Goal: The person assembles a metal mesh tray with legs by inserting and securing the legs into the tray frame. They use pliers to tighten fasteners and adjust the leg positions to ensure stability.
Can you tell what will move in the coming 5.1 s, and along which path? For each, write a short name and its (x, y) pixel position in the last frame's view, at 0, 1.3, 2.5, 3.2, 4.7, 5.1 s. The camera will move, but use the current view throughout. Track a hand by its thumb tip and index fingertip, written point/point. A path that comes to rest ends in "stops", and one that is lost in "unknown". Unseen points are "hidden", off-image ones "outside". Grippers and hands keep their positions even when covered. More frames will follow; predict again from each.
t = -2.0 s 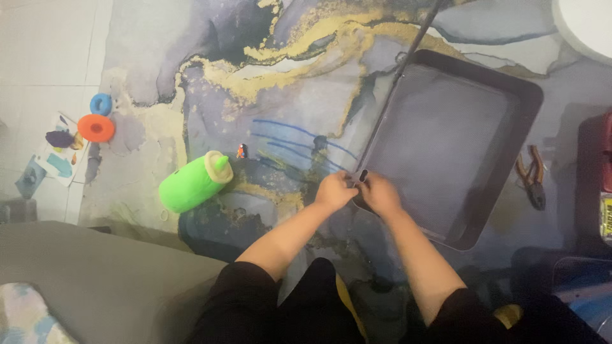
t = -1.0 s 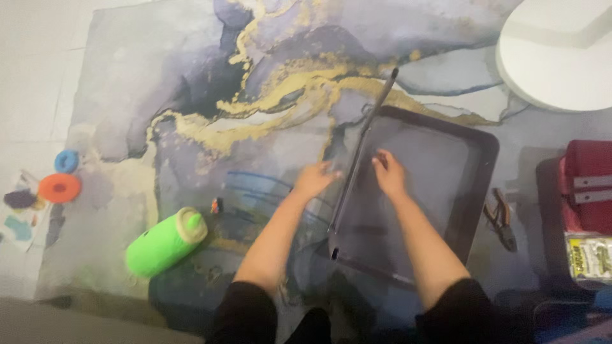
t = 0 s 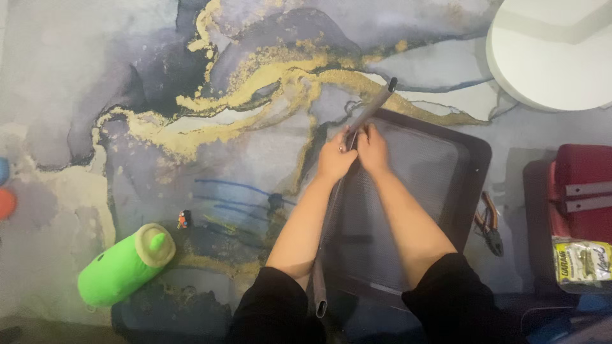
gray metal mesh tray with attached legs: (409, 205) (397, 209) (397, 209) (397, 209) (365, 214) (355, 198)
gray U-shaped metal leg frame: hidden hidden outside outside (513, 313) (423, 301)
left hand: (352, 153)/(346, 126) (333, 135)/(331, 130) (420, 256)/(410, 233) (486, 327)/(482, 308) (381, 311)/(388, 276) (305, 287)/(309, 267)
right hand: (361, 131)/(363, 128) (395, 161)/(398, 158) (490, 246)/(483, 238) outside outside (492, 205)/(486, 200)

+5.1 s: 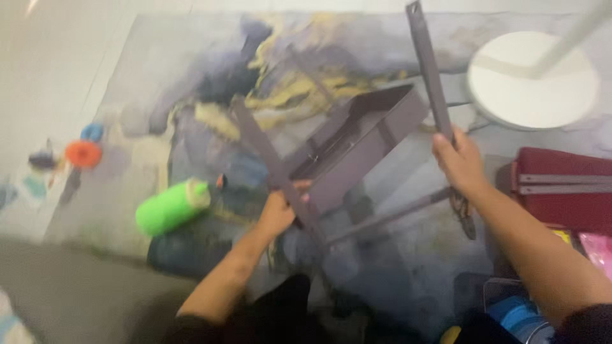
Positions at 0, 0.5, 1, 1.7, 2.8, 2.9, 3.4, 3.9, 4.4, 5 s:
gray metal mesh tray with attached legs: (349, 148) (347, 147) (342, 154) (340, 163) (337, 155) (336, 156) (333, 153) (337, 156) (346, 145) (341, 136)
gray U-shaped metal leg frame: (392, 218) (381, 191) (382, 199) (375, 208) (376, 183) (375, 183) (375, 198) (365, 225) (360, 210) (355, 187)
small silver screw: hidden hidden hidden hidden (319, 156) (318, 156) (333, 142) (357, 109) (332, 148) (302, 195)
left hand: (305, 199)/(310, 187) (302, 210)/(309, 195) (308, 222)/(307, 213) (316, 231)/(302, 230) (329, 232)/(323, 227) (329, 232)/(322, 228) (325, 226)/(317, 223) (328, 227)/(327, 206) (311, 199)/(306, 185) (288, 183)/(294, 171)
right hand: (437, 139)/(437, 141) (426, 106)/(427, 107) (414, 114)/(419, 111) (416, 122)/(423, 112) (326, 164)/(316, 154) (327, 165)/(319, 156) (337, 147)/(335, 144) (361, 110)/(357, 110) (351, 127)/(351, 121) (308, 199)/(307, 196)

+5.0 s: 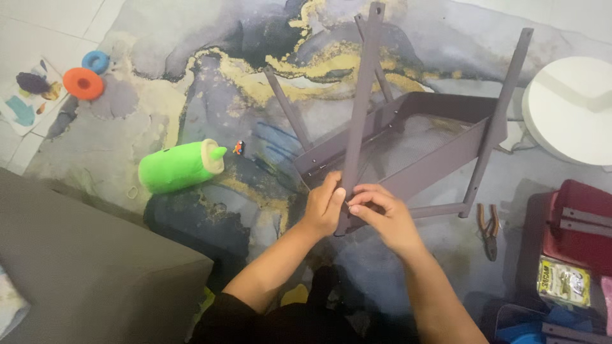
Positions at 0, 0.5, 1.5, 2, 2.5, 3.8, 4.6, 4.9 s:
gray metal mesh tray with attached legs: (402, 148) (402, 149) (393, 148) (383, 152) (382, 155) (376, 152) stops
gray U-shaped metal leg frame: (411, 212) (388, 227) (423, 199) (424, 194) (419, 195) (425, 196) (411, 198) (414, 194)
left hand: (340, 188)/(346, 175) (335, 185)/(346, 171) (341, 190)/(347, 181) (346, 196)/(356, 177) (339, 199)/(354, 179) (347, 207)/(352, 179) (347, 209)/(351, 183) (346, 213)/(348, 182)
right hand: (355, 209)/(353, 205) (353, 204)/(365, 174) (376, 218)/(371, 190) (365, 221)/(362, 194) (363, 220)/(357, 191) (394, 217)/(387, 189) (374, 222)/(370, 200) (373, 223)/(367, 197)

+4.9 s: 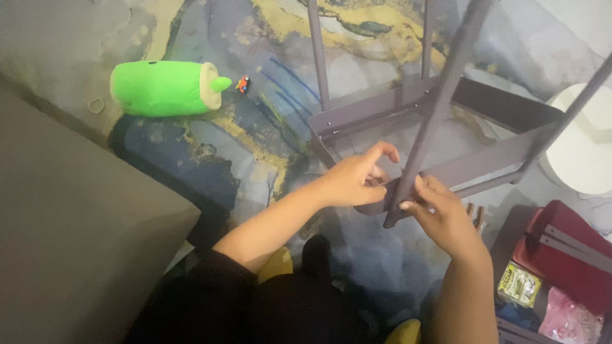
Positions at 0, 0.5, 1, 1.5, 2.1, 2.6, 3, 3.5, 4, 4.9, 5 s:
gray metal mesh tray with attached legs: (435, 141) (437, 139) (431, 147) (419, 180) (383, 179) (390, 180) (390, 183) (390, 172) stops
gray U-shaped metal leg frame: (459, 194) (466, 190) (463, 202) (423, 242) (366, 238) (369, 238) (369, 238) (372, 232) stops
small silver screw: hidden hidden hidden hidden hidden hidden (329, 142) (330, 163) (318, 212) stops
left hand: (380, 192)/(394, 160) (396, 215)/(396, 150) (381, 221)/(370, 197) (343, 240)/(343, 222) (311, 226)/(310, 219) (317, 231)/(318, 222) (317, 230)/(317, 224) (315, 227)/(316, 223) (313, 227)/(314, 219) stops
right hand: (401, 209)/(405, 181) (400, 209)/(399, 176) (389, 218)/(394, 187) (353, 241)/(363, 223) (328, 229)/(323, 220) (321, 149)/(330, 127) (325, 148)/(331, 134) (328, 167)/(328, 164) (324, 213)/(317, 207) (318, 218)/(315, 215) (319, 219)/(314, 216)

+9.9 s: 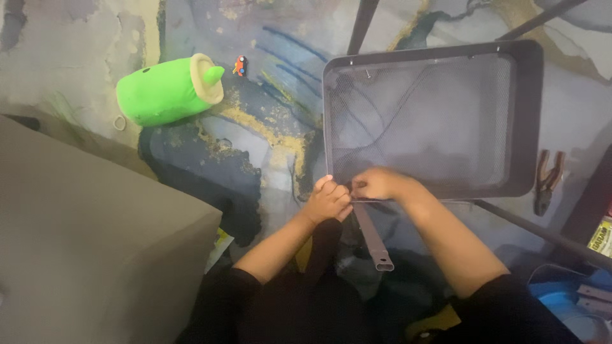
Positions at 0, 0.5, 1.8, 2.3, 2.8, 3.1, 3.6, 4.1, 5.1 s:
gray metal mesh tray with attached legs: (432, 122) (431, 122) (429, 123) (430, 123) (428, 122) (428, 123) (425, 128) (421, 128) (428, 128)
gray U-shaped metal leg frame: (416, 202) (415, 201) (414, 201) (412, 201) (409, 199) (409, 200) (412, 204) (414, 205) (376, 208)
small silver screw: (367, 74) (367, 74) (367, 74) (367, 74) (367, 74) (367, 74) (399, 79) (426, 85) (489, 48)
left hand: (351, 204)/(347, 198) (350, 204)/(346, 197) (349, 202)/(344, 198) (347, 198)/(344, 196) (344, 197)/(343, 196) (345, 196)/(344, 197) (344, 198)/(349, 194) (343, 199)/(353, 192) (334, 204)/(355, 187)
right hand: (354, 195)/(357, 192) (353, 192)/(357, 193) (350, 193)/(352, 194) (350, 193)/(354, 194) (348, 191)/(349, 193) (353, 191)/(358, 192) (365, 102)/(362, 83) (434, 80)/(431, 74) (485, 39)/(484, 43)

